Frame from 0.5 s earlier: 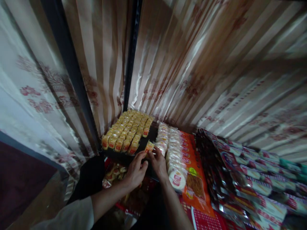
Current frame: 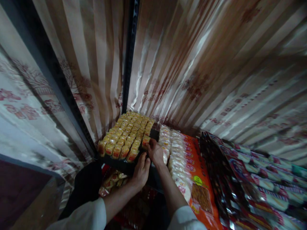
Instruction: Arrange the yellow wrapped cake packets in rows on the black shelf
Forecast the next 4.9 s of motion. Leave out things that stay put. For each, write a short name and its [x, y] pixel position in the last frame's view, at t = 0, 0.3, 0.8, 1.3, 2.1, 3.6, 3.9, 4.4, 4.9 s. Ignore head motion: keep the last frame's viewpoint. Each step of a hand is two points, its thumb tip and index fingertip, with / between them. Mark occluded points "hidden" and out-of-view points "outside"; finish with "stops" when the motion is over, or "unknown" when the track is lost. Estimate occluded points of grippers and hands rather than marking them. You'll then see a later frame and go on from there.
left hand: [148, 159]/[146, 154] [147, 156]/[148, 152] [147, 152]/[146, 147] [146, 156]/[147, 146] [147, 154]/[150, 147] [148, 157]/[151, 147] [147, 173]/[152, 170] unknown
right hand: [148, 144]/[149, 141] [148, 142]/[148, 140] [148, 140]/[148, 140] [148, 139]/[150, 137] [147, 138]/[146, 137] [150, 138]/[150, 134] [153, 164]/[152, 156] unknown

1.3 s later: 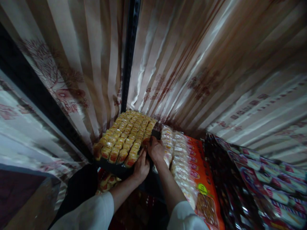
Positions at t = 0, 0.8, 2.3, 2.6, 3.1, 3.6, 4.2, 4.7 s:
left hand: [146, 160]/[147, 148] [147, 159]/[151, 150] [148, 161]/[152, 151] [147, 182]/[152, 178] unknown
right hand: [148, 142]/[150, 139] [148, 140]/[146, 139] [151, 142]/[151, 136] [155, 174]/[154, 164] unknown

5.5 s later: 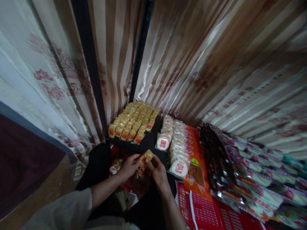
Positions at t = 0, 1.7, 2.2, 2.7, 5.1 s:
yellow wrapped cake packet: [149, 155] [149, 128] stops
left hand: [143, 161]/[144, 158] [152, 140]/[153, 133] [152, 140]/[154, 134] [154, 143]/[156, 139] [123, 175]/[125, 160]
right hand: [147, 159]/[147, 154] [152, 129]/[151, 126] [151, 130]/[150, 128] [152, 133]/[154, 127] [128, 166]/[127, 166]

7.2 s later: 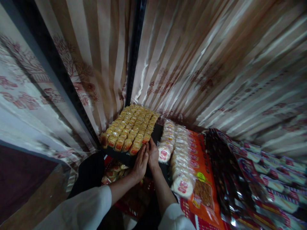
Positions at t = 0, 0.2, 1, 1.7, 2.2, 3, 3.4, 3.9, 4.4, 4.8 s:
yellow wrapped cake packet: hidden hidden hidden hidden hidden [124, 174] [129, 177] [148, 168] [146, 146] [146, 143]
left hand: [147, 152]/[146, 145] [147, 152]/[146, 144] [146, 160]/[147, 150] [116, 181]/[117, 179] unknown

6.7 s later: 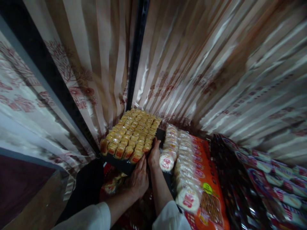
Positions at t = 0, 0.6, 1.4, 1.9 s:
right hand: [159, 140]/[154, 136] [162, 139]/[155, 134] [164, 134]/[157, 129] [163, 130]/[154, 126]

